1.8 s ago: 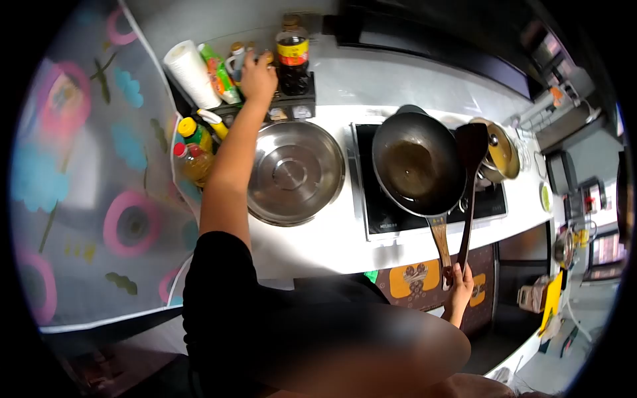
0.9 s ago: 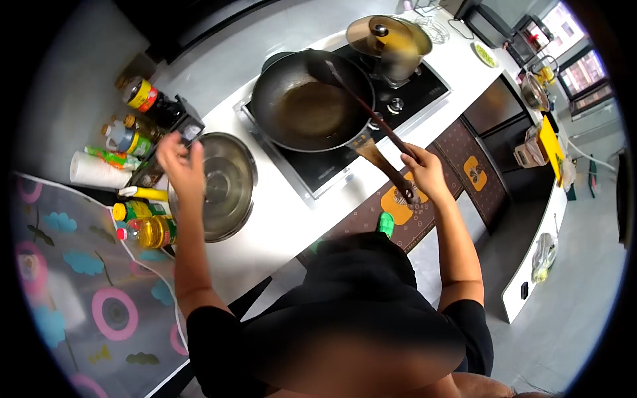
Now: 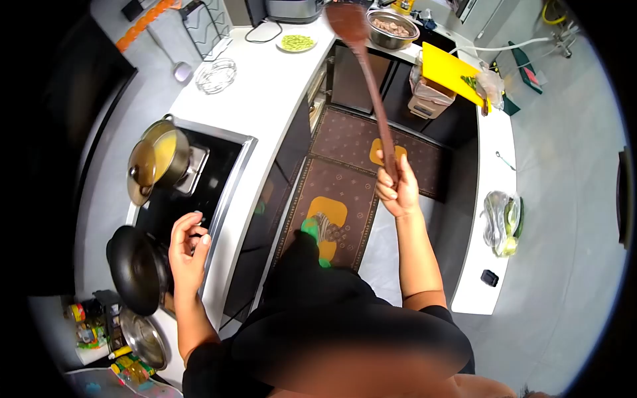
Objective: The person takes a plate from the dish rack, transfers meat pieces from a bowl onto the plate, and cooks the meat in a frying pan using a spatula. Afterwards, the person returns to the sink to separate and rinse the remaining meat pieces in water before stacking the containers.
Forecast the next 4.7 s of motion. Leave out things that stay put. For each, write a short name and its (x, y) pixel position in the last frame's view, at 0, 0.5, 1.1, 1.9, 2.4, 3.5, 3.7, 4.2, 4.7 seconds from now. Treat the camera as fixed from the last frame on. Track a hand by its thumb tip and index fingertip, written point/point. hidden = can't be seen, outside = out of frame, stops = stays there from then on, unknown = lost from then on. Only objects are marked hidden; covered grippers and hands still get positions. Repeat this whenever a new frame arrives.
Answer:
dark wooden spatula: (370, 85) (461, 45) (485, 77) hidden hidden hidden hidden hidden hidden
dark glossy cabinet door: (297, 134) (297, 134) (297, 134) (297, 134) (297, 134) (291, 139) (282, 150) (271, 156) (296, 172)
left hand: (207, 236)/(200, 218) (307, 50)/(305, 43) (382, 21)/(381, 18) (336, 21)/(331, 22) (330, 56)/(329, 61) (326, 115)/(320, 113) (320, 118)/(311, 117) (319, 124)/(309, 122) (336, 132)/(326, 131)
right hand: (406, 156)/(379, 154) (462, 81)/(453, 80) (470, 88)/(477, 92) (419, 21)/(421, 19) (349, 45)/(344, 45) (318, 87)/(314, 89) (317, 83)/(313, 85) (313, 83)/(310, 84) (293, 82)/(289, 82)

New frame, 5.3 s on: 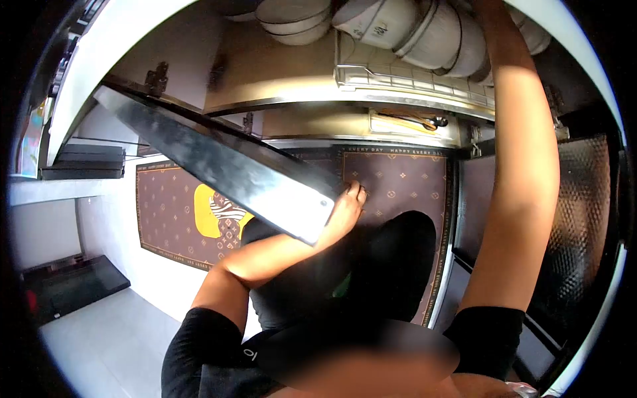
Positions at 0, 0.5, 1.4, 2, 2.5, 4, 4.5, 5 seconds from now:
dark glossy cabinet door: (224, 167) (254, 154) (288, 153) (279, 146) (279, 152) hidden hidden hidden
left hand: (358, 211)/(360, 187) (351, 213)/(353, 200) (356, 213)/(355, 210) (350, 215)/(347, 215) (352, 217)/(350, 214) unknown

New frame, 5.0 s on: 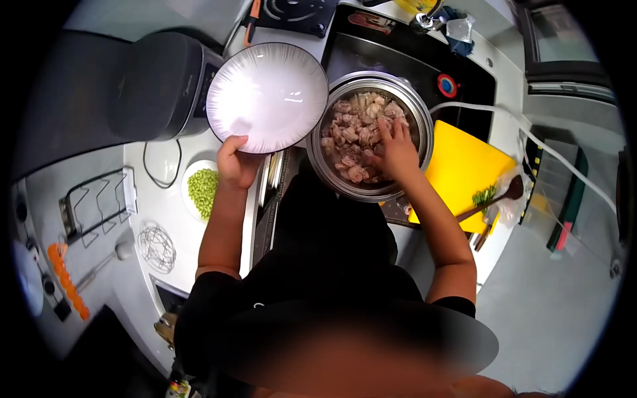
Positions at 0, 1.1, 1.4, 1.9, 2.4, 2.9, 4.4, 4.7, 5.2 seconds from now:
white plate with striped rim: (267, 98) (287, 70) (281, 72) (290, 68) (303, 75) (358, 110) (301, 65) (299, 67) (297, 69)
handful of meat pieces: hidden hidden (376, 110) (390, 120) (407, 123) (357, 93) (304, 64) stops
left hand: (242, 136)/(252, 114) (257, 103)/(271, 87) (252, 106)/(264, 90) (265, 101)/(267, 80) (278, 91)/(277, 77) (319, 109)/(336, 110) (253, 76)/(273, 73) (252, 78)/(273, 74) (249, 82)/(269, 77)
right hand: (378, 153)/(378, 121) (355, 128)/(371, 93) (359, 127)/(368, 98) (377, 127)/(381, 113) (408, 124)/(408, 111) (361, 102)/(361, 68) (375, 135)/(374, 114) (337, 141)/(342, 110) (341, 132)/(338, 118)

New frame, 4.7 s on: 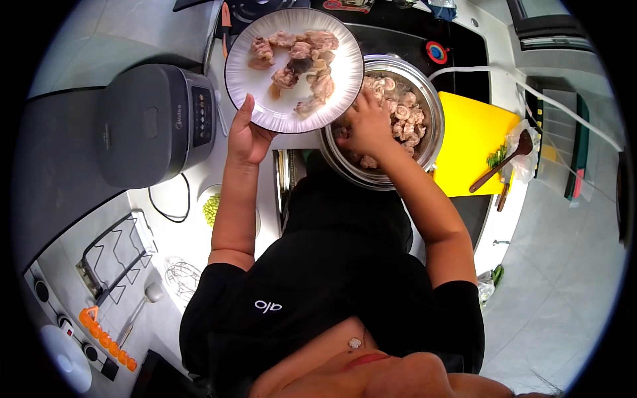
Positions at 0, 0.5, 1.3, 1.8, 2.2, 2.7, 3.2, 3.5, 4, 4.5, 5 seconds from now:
white plate with striped rim: (294, 71) (292, 74) (297, 78) (293, 78) (297, 78) (363, 95) (377, 94) (369, 85) (327, 61) (315, 60) (319, 64)
handful of meat pieces: (298, 67) (297, 70) (302, 74) (299, 73) (302, 74) (353, 89) hidden hidden hidden hidden hidden
handful of meat pieces: hidden hidden (348, 122) (369, 115) (405, 110) (383, 93) (385, 99) (377, 85) hidden hidden hidden
left hand: (247, 95)/(267, 84) (245, 100)/(263, 88) (249, 106)/(268, 93) (249, 106)/(267, 93) (256, 103)/(274, 92) (328, 102)/(340, 96) (337, 99)/(352, 97) (316, 94)/(342, 90) (266, 85)/(294, 73) (253, 86)/(283, 73) (256, 88)/(286, 73)
right hand: (349, 137)/(346, 104) (348, 126)/(341, 112) (339, 125)/(339, 114) (362, 128)/(362, 107) (396, 116)/(394, 103) (375, 106)/(380, 82) (413, 108)/(410, 92) (434, 116)/(430, 105) (364, 148)/(370, 107) (358, 146)/(355, 112) (364, 137)/(357, 116)

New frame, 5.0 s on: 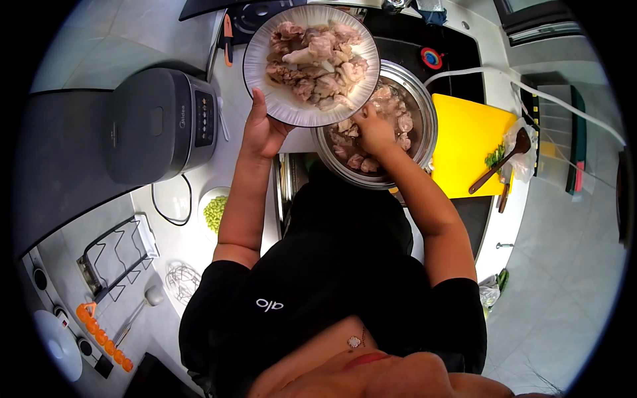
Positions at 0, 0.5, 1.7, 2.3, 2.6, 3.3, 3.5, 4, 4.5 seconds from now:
white plate with striped rim: (312, 66) (301, 69) (372, 95) (376, 107) (363, 110) (366, 103) (366, 101) (372, 101) (359, 106)
handful of meat pieces: (363, 123) (391, 113) (365, 89) hidden hidden hidden hidden hidden hidden
left hand: (253, 88)/(282, 76) (248, 92)/(274, 81) (326, 95)/(348, 96) (335, 104)/(352, 108) (326, 106)/(337, 112) (338, 96)/(336, 100) (340, 93)/(334, 96) (351, 92)/(339, 94) (317, 100)/(327, 105)
right hand: (360, 139)/(352, 118) (385, 122)/(385, 102) (359, 100)/(341, 80) (350, 127)/(348, 82) (337, 127)/(339, 85) (342, 123)/(358, 77) (344, 118)/(362, 75) (350, 118)/(373, 74) (337, 128)/(350, 81)

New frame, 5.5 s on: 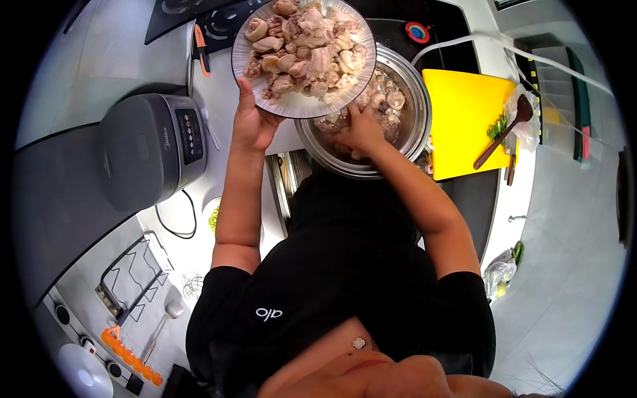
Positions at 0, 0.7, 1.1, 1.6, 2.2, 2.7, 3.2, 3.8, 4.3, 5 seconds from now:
white plate with striped rim: (304, 55) (293, 54) (285, 66) (303, 79) (348, 83) (331, 77) (293, 53) (295, 52) (311, 45) (304, 55)
handful of meat pieces: (350, 134) (369, 122) (382, 111) (366, 77) (338, 80) hidden hidden hidden hidden hidden
single pale meat piece: hidden hidden hidden hidden hidden hidden hidden hidden (382, 131) (394, 85)
left hand: (238, 78)/(271, 64) (229, 79)/(261, 63) (228, 90)/(258, 76) (252, 95)/(280, 86) (302, 88)/(328, 87) (270, 86)/(306, 80) (223, 80)/(262, 64) (224, 78)/(265, 63) (245, 67)/(283, 55) (242, 80)/(277, 67)
right hand: (334, 140)/(347, 101) (370, 105)/(351, 100) (388, 93)/(369, 90) (368, 64)/(350, 41) (336, 99)/(330, 59) (416, 97)/(411, 89) (336, 105)/(346, 86) (380, 144)/(379, 137) (380, 138)/(378, 128) (395, 96)/(392, 91)

